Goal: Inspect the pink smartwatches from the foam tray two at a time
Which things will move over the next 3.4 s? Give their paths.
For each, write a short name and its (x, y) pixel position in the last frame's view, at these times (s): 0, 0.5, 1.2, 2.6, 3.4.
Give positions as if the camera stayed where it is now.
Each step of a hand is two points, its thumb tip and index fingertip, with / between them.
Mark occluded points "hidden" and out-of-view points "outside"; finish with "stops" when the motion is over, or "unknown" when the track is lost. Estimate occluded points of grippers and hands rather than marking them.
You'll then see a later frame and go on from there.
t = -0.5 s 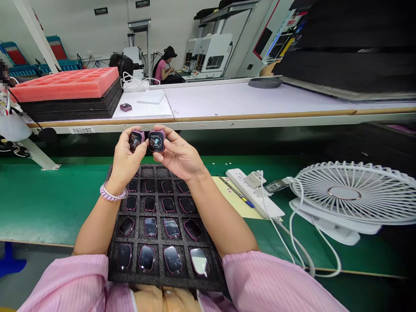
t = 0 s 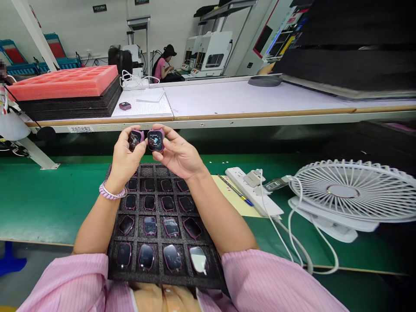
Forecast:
pink smartwatch: (135, 139) (136, 139) (142, 139) (144, 139) (147, 143)
pink smartwatch: (155, 140) (155, 140) (162, 137) (162, 137) (165, 139)

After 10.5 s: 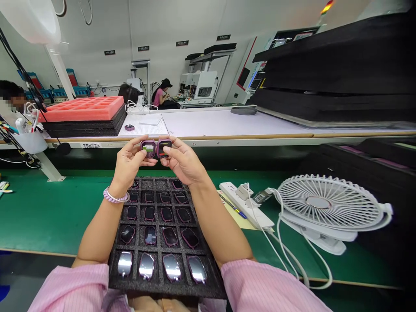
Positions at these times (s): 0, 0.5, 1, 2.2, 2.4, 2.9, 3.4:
pink smartwatch: (149, 149) (153, 120) (154, 112) (152, 106) (151, 99) (148, 118) (146, 149)
pink smartwatch: (164, 148) (172, 121) (173, 112) (171, 106) (172, 98) (167, 119) (162, 149)
left hand: (148, 151)/(148, 136) (148, 128)/(152, 107) (165, 125)/(154, 97) (161, 118)/(152, 90) (161, 111)/(151, 81) (158, 131)/(148, 102) (156, 154)/(146, 136)
right hand: (162, 147)/(160, 139) (176, 109)/(167, 109) (174, 127)/(167, 100) (170, 121)/(165, 93) (170, 114)/(165, 85) (166, 132)/(161, 105) (162, 155)/(157, 139)

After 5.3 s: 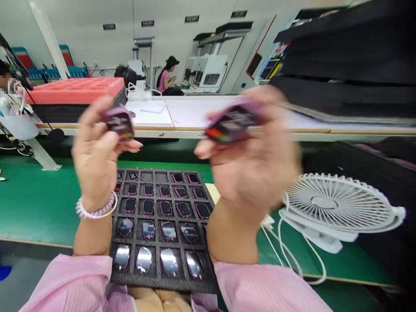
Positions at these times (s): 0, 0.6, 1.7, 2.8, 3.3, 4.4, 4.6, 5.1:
pink smartwatch: (120, 124) (151, 137) (154, 142) (154, 139) stops
pink smartwatch: (233, 123) (169, 137) (172, 142) (172, 140) (172, 138) (172, 138) stops
left hand: (126, 138)/(130, 116) (157, 144)/(151, 122) (162, 142)/(157, 132) (159, 145)/(156, 125) (163, 147)/(156, 124) (158, 147)/(152, 122) (160, 145)/(153, 123) (157, 140)/(153, 123)
right hand: (205, 132)/(181, 126) (167, 147)/(168, 122) (169, 137)/(169, 133) (166, 142)/(168, 130) (166, 148)/(169, 128) (166, 148)/(170, 127) (165, 144)/(170, 131) (167, 143)/(171, 130)

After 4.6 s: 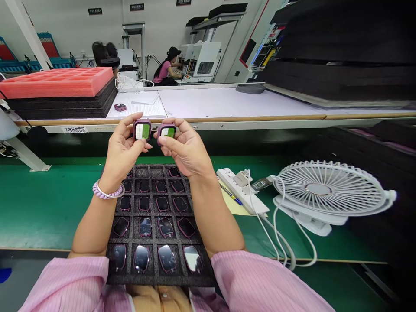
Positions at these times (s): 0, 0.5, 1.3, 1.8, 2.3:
pink smartwatch: (142, 130) (143, 131) (145, 131) (147, 140) (146, 135)
left hand: (151, 139)/(143, 115) (147, 135)/(142, 115) (148, 136)/(144, 115) (148, 126)/(146, 129) (136, 124)/(145, 122)
right hand: (156, 138)/(162, 123) (158, 137)/(163, 123) (157, 137)/(165, 122) (171, 120)/(169, 127) (158, 142)/(164, 122)

